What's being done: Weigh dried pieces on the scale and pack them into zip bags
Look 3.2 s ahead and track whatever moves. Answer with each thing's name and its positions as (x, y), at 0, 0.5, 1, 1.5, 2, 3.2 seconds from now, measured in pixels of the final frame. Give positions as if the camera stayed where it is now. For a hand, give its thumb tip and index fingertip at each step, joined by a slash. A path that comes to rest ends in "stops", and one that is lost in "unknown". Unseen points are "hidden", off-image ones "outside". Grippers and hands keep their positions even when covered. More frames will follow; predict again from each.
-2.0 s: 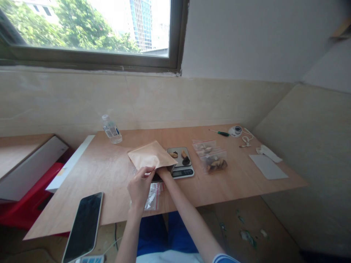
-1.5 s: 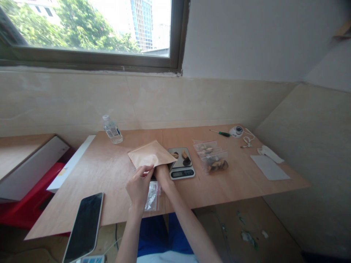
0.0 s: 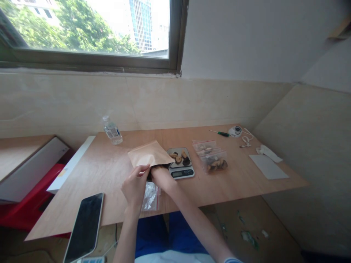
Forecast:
brown kraft paper pouch with red label: (150, 157) (151, 158) (150, 158) (148, 154) (142, 144) (142, 144)
left hand: (148, 168)/(148, 167) (152, 169)/(152, 168) (149, 168)/(149, 167) (143, 157)/(142, 155) (136, 149)/(123, 143) (155, 185)/(156, 187)

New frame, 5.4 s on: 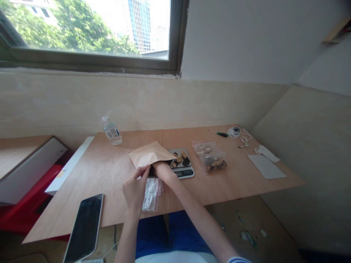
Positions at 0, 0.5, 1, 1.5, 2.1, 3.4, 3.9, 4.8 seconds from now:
brown kraft paper pouch with red label: (151, 156) (150, 153) (143, 142) stops
clear zip bag with red seal: (151, 196) (151, 196) (151, 196) (151, 196) (148, 190) (150, 185) (153, 184) (162, 184)
left hand: (149, 168)/(149, 166) (144, 160)/(143, 158) (135, 148)/(128, 142) (153, 183)/(155, 177) (157, 184)/(157, 186) (139, 179)/(137, 179) (141, 179)/(139, 180) (155, 177)/(155, 173)
right hand: (150, 164)/(145, 157) (160, 164)/(156, 163) (182, 151)/(180, 148) (189, 161)/(183, 159) (161, 198)/(152, 199) (173, 169)/(173, 164) (175, 167)/(173, 163) (168, 179)/(167, 174)

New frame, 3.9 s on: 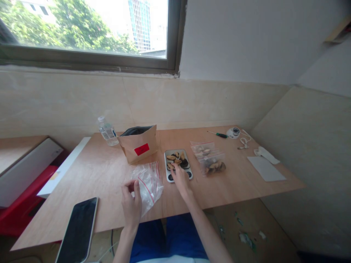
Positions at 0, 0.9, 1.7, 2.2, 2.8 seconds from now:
clear zip bag with red seal: (148, 189) (158, 189) (154, 181) (155, 181) (161, 181)
left hand: (137, 183)/(135, 183) (151, 181)/(152, 175) (144, 175)/(146, 175) (146, 174)/(148, 174) (152, 172)/(154, 173)
right hand: (173, 169)/(171, 165) (165, 182)/(164, 177) (176, 161)/(186, 154) (173, 164)/(177, 158) (173, 164)/(175, 159)

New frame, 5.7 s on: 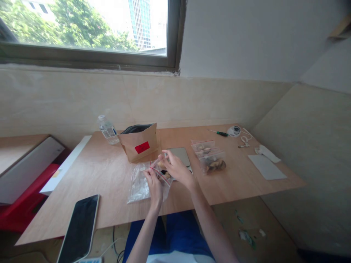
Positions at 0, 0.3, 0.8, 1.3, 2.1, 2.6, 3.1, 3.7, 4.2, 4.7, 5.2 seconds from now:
clear zip bag with red seal: (162, 176) (158, 174) (167, 174) (172, 182) (174, 181) (171, 180) (176, 178) (176, 177) (175, 178) (173, 179) (170, 181)
pile of tan and dark dried slices: (165, 172) (159, 171) (169, 177) (172, 183) (176, 183) (172, 182) (178, 181) (176, 178) (177, 179) (174, 180) (171, 181)
left hand: (152, 169)/(154, 171) (146, 168)/(149, 172) (153, 166)/(152, 161) (157, 169)/(159, 171) (157, 170)/(159, 173) (151, 168)/(156, 167) (157, 171)/(157, 171) (156, 169)/(156, 170) (159, 171)/(160, 172) (156, 170)/(157, 171) (164, 175)/(165, 173)
right hand: (160, 156)/(161, 151) (162, 178)/(170, 158) (179, 169)/(172, 160) (191, 167)/(180, 159) (190, 166)/(187, 167) (188, 169)/(182, 170) (198, 166)/(194, 166) (199, 166)/(193, 167) (191, 168)/(188, 166) (188, 172)/(186, 172) (168, 174)/(166, 174)

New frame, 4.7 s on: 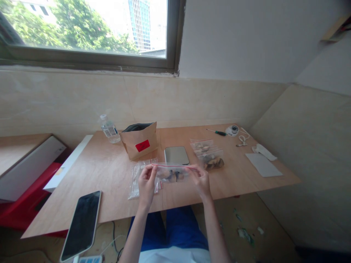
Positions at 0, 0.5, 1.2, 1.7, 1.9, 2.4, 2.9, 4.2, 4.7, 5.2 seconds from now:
brown kraft paper pouch with red label: (140, 141) (140, 141) (140, 141) (140, 141) (140, 141) (140, 141) (140, 141) (148, 154) stops
clear zip bag with red seal: (172, 174) (170, 175) (167, 175) (168, 173) (168, 174) (173, 177) (213, 173) (214, 169) stops
pile of tan and dark dried slices: (173, 175) (170, 176) (168, 176) (170, 174) (169, 176) (175, 180) (215, 175) (214, 171) stops
left hand: (157, 167)/(157, 168) (164, 171)/(165, 170) (156, 170)/(157, 169) (159, 169)/(160, 170) (159, 169)/(160, 170) (158, 166)/(161, 169) (158, 166)/(162, 171) (144, 158)/(145, 155) (149, 162)/(150, 157) (147, 159)/(149, 155)
right hand: (187, 168)/(185, 169) (167, 170)/(165, 170) (168, 167)/(167, 171) (170, 166)/(169, 170) (172, 166)/(170, 169) (182, 169)/(178, 170) (222, 164)/(219, 167) (147, 163)/(147, 166) unknown

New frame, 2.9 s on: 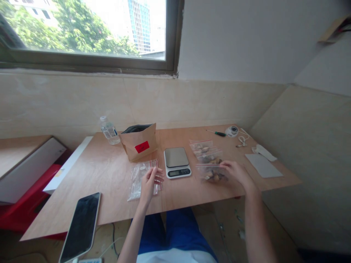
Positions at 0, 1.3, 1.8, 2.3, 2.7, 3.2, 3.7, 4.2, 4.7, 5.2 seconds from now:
brown kraft paper pouch with red label: (139, 142) (147, 156) (147, 155) (147, 155) (147, 154) (147, 151) (148, 151) (148, 152) (147, 153) (146, 154)
small handful of dried slices: hidden hidden hidden hidden (156, 164) (174, 151) (176, 154) stops
left hand: (157, 168)/(161, 173) (143, 159)/(144, 156) (148, 163)/(150, 158) (146, 161)/(148, 157) (146, 158)/(147, 155) (142, 151)/(143, 148) (142, 153)/(143, 150) (143, 154)/(144, 151) (144, 162)/(146, 157) (145, 164)/(146, 159)
right hand: (221, 165)/(218, 168) (146, 165)/(146, 167) unknown

